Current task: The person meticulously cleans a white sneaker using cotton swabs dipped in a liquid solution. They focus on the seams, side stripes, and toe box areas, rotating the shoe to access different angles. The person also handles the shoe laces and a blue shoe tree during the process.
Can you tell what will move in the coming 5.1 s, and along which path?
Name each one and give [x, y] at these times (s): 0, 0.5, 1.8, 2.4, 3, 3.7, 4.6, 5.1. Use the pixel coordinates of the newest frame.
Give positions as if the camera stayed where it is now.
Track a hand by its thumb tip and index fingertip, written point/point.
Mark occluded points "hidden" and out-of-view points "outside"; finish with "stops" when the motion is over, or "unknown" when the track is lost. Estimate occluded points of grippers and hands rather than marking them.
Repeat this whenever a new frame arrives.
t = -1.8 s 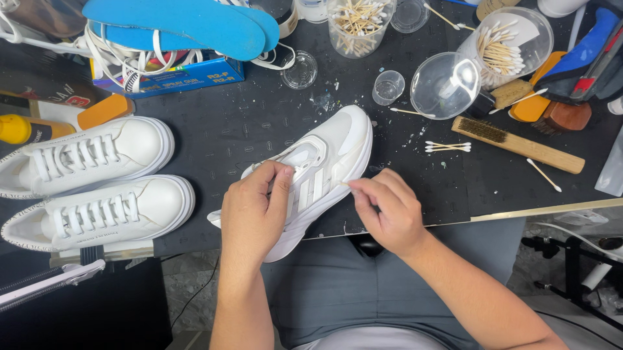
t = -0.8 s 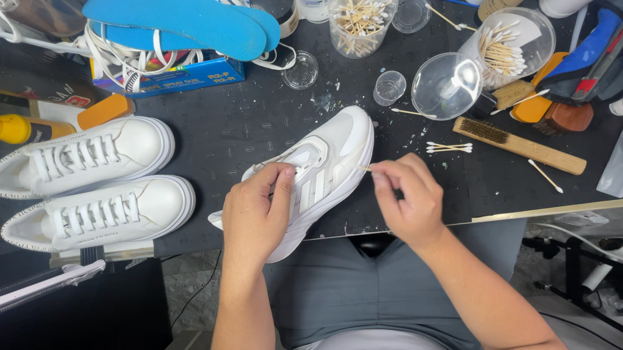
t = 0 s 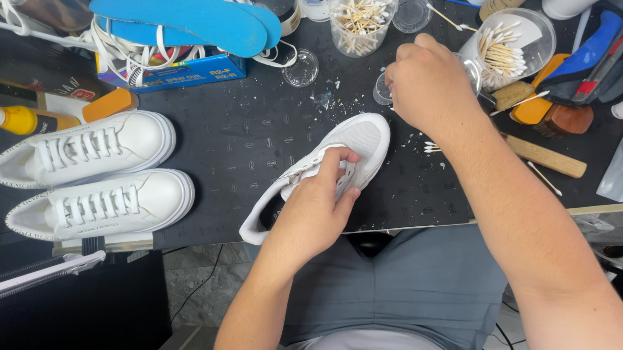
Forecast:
white sneaker with side stripes: [323, 173] [323, 169] [315, 159] [306, 166] stops
wooden cotton swab: [391, 78] [408, 151] [380, 156] [365, 167] [365, 165] [362, 168] [352, 170] [352, 170]
left hand: [356, 192]/[355, 160] [354, 186]/[352, 165] [327, 157]/[315, 140] [314, 164]/[300, 145] stops
right hand: [398, 84]/[392, 81] [410, 154]/[411, 147] [368, 151]/[368, 142] [355, 160]/[356, 157] [355, 161]/[354, 154] [353, 163]/[352, 156] [350, 168]/[349, 160] [348, 167]/[347, 161]

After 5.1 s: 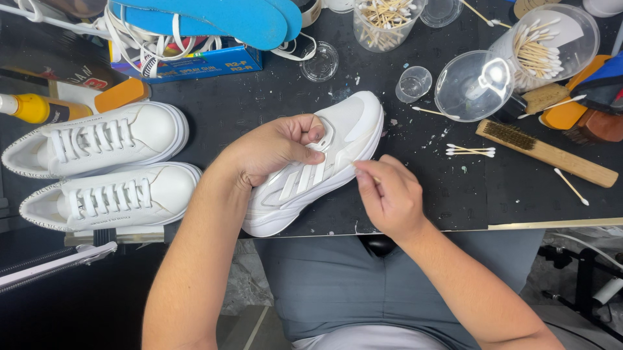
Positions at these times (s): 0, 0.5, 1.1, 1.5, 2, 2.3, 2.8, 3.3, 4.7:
white sneaker with side stripes: [314, 165] [316, 165] [315, 170] [316, 171] [317, 171] [320, 170] [309, 169] [293, 166] [309, 136]
wooden cotton swab: [364, 171] [368, 164] [379, 168] [405, 153] [377, 160] [373, 165] [409, 149] [406, 147] [344, 187]
left hand: [322, 162]/[309, 144] [323, 163]/[313, 141] [324, 164]/[316, 143] [323, 165]/[315, 145] [326, 167]/[318, 148] [328, 168]/[320, 150] [316, 170]/[311, 145] [284, 167]/[277, 137] [298, 125]/[294, 123]
right hand: [360, 168]/[360, 162] [363, 164]/[363, 157] [378, 169]/[384, 149] [399, 152]/[401, 145] [376, 163]/[375, 157] [372, 165]/[372, 159] [412, 150]/[405, 149] [407, 150]/[409, 147] [346, 188]/[351, 179]

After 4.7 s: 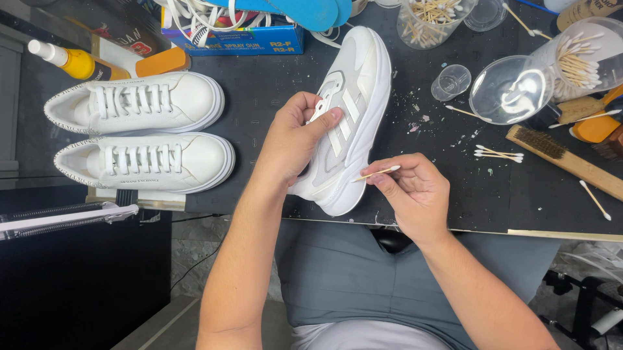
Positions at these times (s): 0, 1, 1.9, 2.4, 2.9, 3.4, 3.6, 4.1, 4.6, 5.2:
wooden cotton swab: [376, 174] [373, 174] [372, 168] [426, 126] [475, 58] [459, 72] [458, 77] [462, 117] [374, 188] [374, 195]
right hand: [378, 175]/[383, 167] [371, 184]/[363, 175] [363, 179]/[357, 173] [424, 126]/[426, 123] [474, 60]/[472, 57] [462, 80]/[466, 76] [461, 85]/[463, 80] [468, 117]/[479, 109] [381, 196]/[377, 187] [367, 194]/[365, 184]

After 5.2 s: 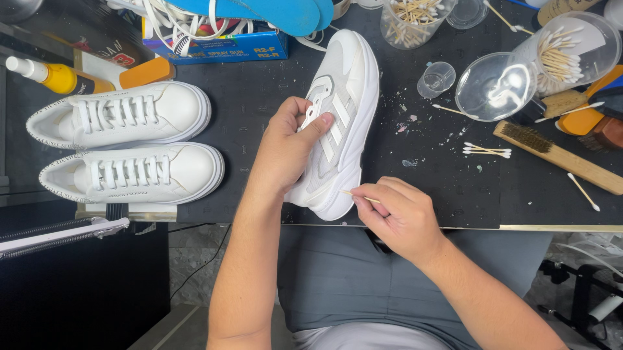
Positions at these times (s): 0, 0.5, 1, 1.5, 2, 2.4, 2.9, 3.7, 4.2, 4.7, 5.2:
wooden cotton swab: [365, 197] [364, 199] [365, 198] [364, 194] [371, 185] [375, 148] [373, 148] [390, 145] [469, 116] [446, 70] [466, 81]
left hand: [329, 116]/[323, 114] [328, 114]/[323, 113] [327, 113]/[323, 113] [325, 114]/[321, 113] [326, 114]/[322, 113] [325, 114]/[321, 114] [329, 116]/[323, 115] [330, 121]/[321, 112] [316, 194]/[307, 163] [342, 170]/[335, 154] [361, 111]/[358, 100]
right hand: [358, 197]/[355, 188] [356, 198]/[354, 187] [356, 197]/[353, 188] [355, 194]/[354, 186] [360, 185]/[359, 177] [370, 148]/[369, 140] [365, 150]/[364, 141] [384, 146]/[384, 140] [468, 117]/[467, 110] [448, 74]/[448, 74] [473, 93]/[472, 80]

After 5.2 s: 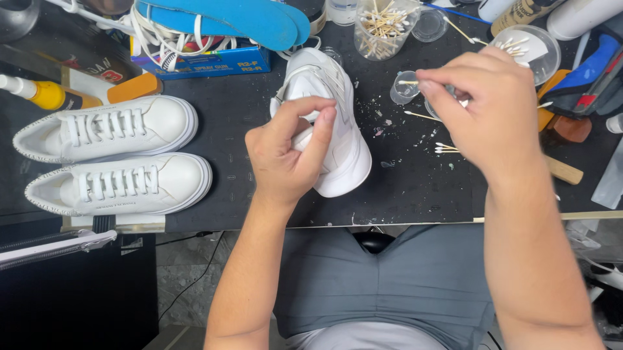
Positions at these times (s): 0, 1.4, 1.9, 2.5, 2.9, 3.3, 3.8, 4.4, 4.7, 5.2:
white sneaker with side stripes: [321, 122] [348, 106] [348, 106] [352, 107] [350, 103] [356, 121] [364, 167] [355, 153] [357, 158] [332, 152]
wooden cotton swab: [424, 84] [403, 173] [401, 176] [402, 178] [396, 177] [426, 177] [446, 163] [431, 154] [431, 152] [420, 169]
left hand: [333, 112]/[330, 102] [364, 82]/[361, 78] [365, 84]/[361, 79] [370, 92]/[366, 86] [389, 91]/[383, 84] [421, 84]/[393, 41] [405, 143]/[395, 26] [376, 146]/[393, 59] [382, 153]/[401, 114] [357, 122]/[351, 101]
right hand: [431, 94]/[429, 83] [396, 169]/[399, 164] [396, 168]/[399, 163] [390, 174]/[393, 171] [393, 172]/[397, 170] [427, 175]/[416, 178] [452, 159]/[441, 167] [441, 144]/[432, 154] [441, 144]/[432, 147] [413, 169]/[417, 166]

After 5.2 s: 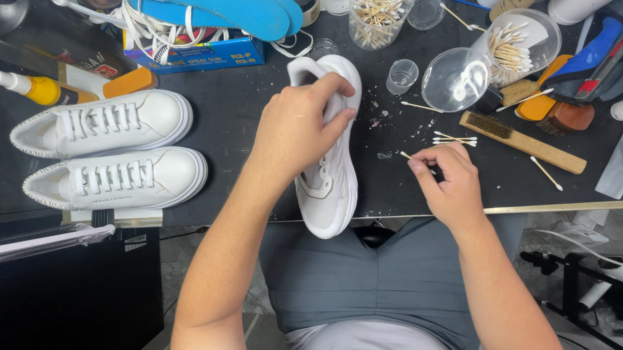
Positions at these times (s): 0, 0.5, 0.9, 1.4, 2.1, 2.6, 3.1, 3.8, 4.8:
white sneaker with side stripes: [327, 146] [313, 142] [306, 144] [307, 155] [297, 157] [302, 166] [299, 170] [301, 173] [312, 164]
wooden cotton swab: [419, 163] [405, 166] stops
left hand: [352, 115]/[346, 94] [318, 83]/[298, 67] [318, 98]/[303, 93] [279, 123]/[266, 109] [259, 195]/[208, 122] [269, 191]/[202, 131] [267, 192]/[198, 137] [265, 194]/[204, 157] [259, 199]/[216, 165]
right hand: [413, 164]/[417, 160] [355, 224]/[379, 163] [370, 211]/[372, 160] [372, 209]/[395, 142] [304, 170]/[300, 141] [309, 168]/[262, 164] [297, 173]/[283, 180] [300, 222]/[284, 207] [296, 192]/[300, 169]

